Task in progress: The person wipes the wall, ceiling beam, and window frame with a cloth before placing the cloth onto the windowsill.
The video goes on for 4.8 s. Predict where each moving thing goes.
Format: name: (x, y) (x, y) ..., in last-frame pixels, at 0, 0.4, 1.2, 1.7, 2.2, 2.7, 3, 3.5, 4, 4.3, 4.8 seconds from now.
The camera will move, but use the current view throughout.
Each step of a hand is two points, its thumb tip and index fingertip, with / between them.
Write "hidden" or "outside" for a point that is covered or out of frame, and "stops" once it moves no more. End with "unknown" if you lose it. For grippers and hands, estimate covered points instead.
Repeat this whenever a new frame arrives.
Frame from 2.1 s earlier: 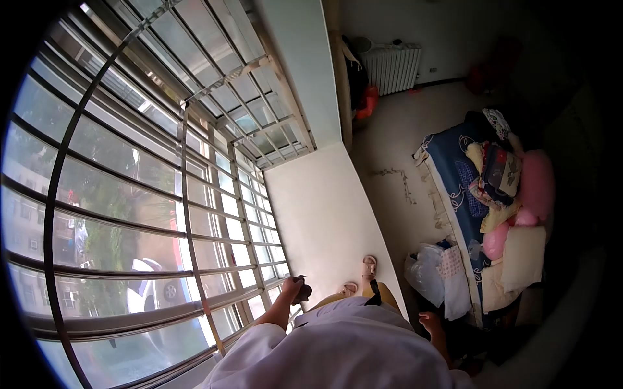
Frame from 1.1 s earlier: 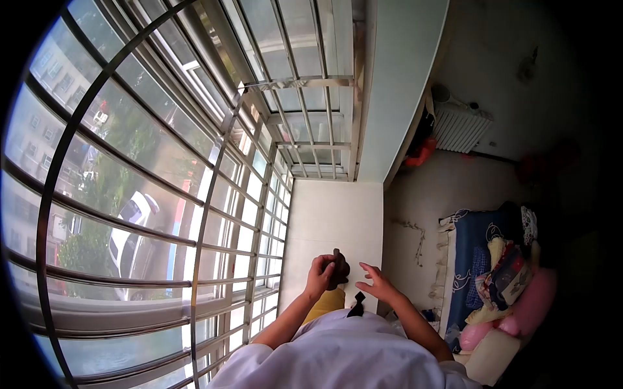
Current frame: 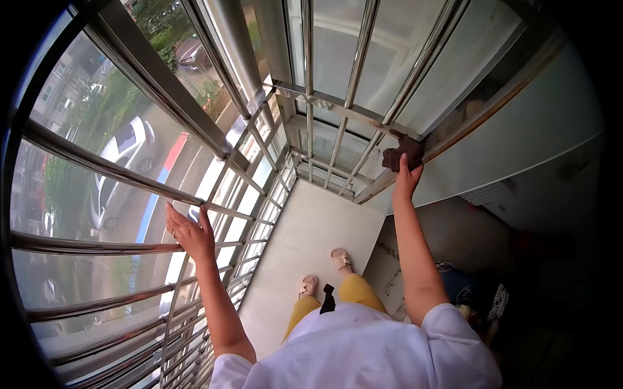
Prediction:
dark brown cloth: (403, 155) (390, 149) (315, 171) (372, 188) (339, 113) (408, 143) (387, 137) (366, 133) (292, 100) (316, 108) (386, 135)
left hand: (200, 206)/(167, 201) (204, 203)/(195, 211) stops
right hand: (402, 155)/(411, 153) (389, 138)/(396, 140) (309, 177)/(314, 168) (359, 193)/(372, 183) (329, 113)/(332, 113) (410, 143)/(407, 139) (388, 135)/(391, 133) (363, 127)/(367, 124) (285, 98)/(292, 100) (315, 104)/(318, 102) (386, 135)/(387, 130)

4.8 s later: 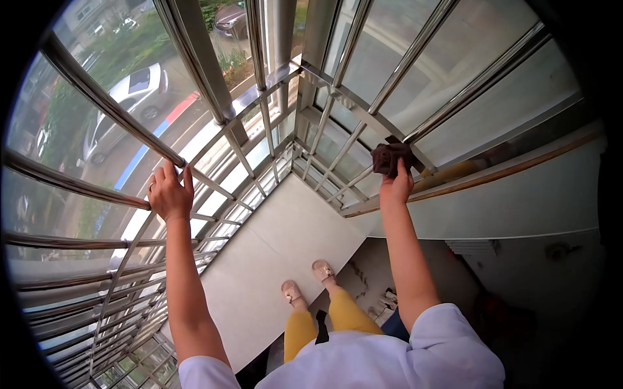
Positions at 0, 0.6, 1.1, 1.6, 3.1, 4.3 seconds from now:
dark brown cloth: (394, 158) (359, 215) (329, 220) (312, 218) stops
left hand: (186, 166)/(173, 166) (184, 165)/(172, 167) (184, 164)/(172, 168) (179, 162)/(162, 161) (267, 295)/(251, 309) (267, 291)/(249, 306)
right hand: (401, 156)/(403, 152) (356, 212)/(363, 208) (341, 218)/(345, 204) (352, 175)/(357, 171) (396, 134)/(395, 140) (376, 141)/(374, 149)

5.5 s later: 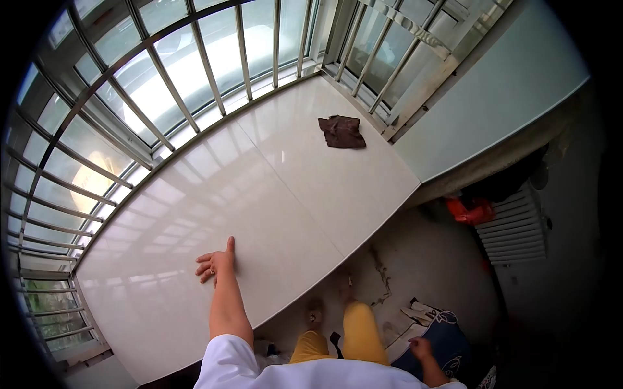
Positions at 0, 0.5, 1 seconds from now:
right hand: (409, 343)/(409, 339) (378, 157)/(379, 148) (371, 150)/(376, 139)

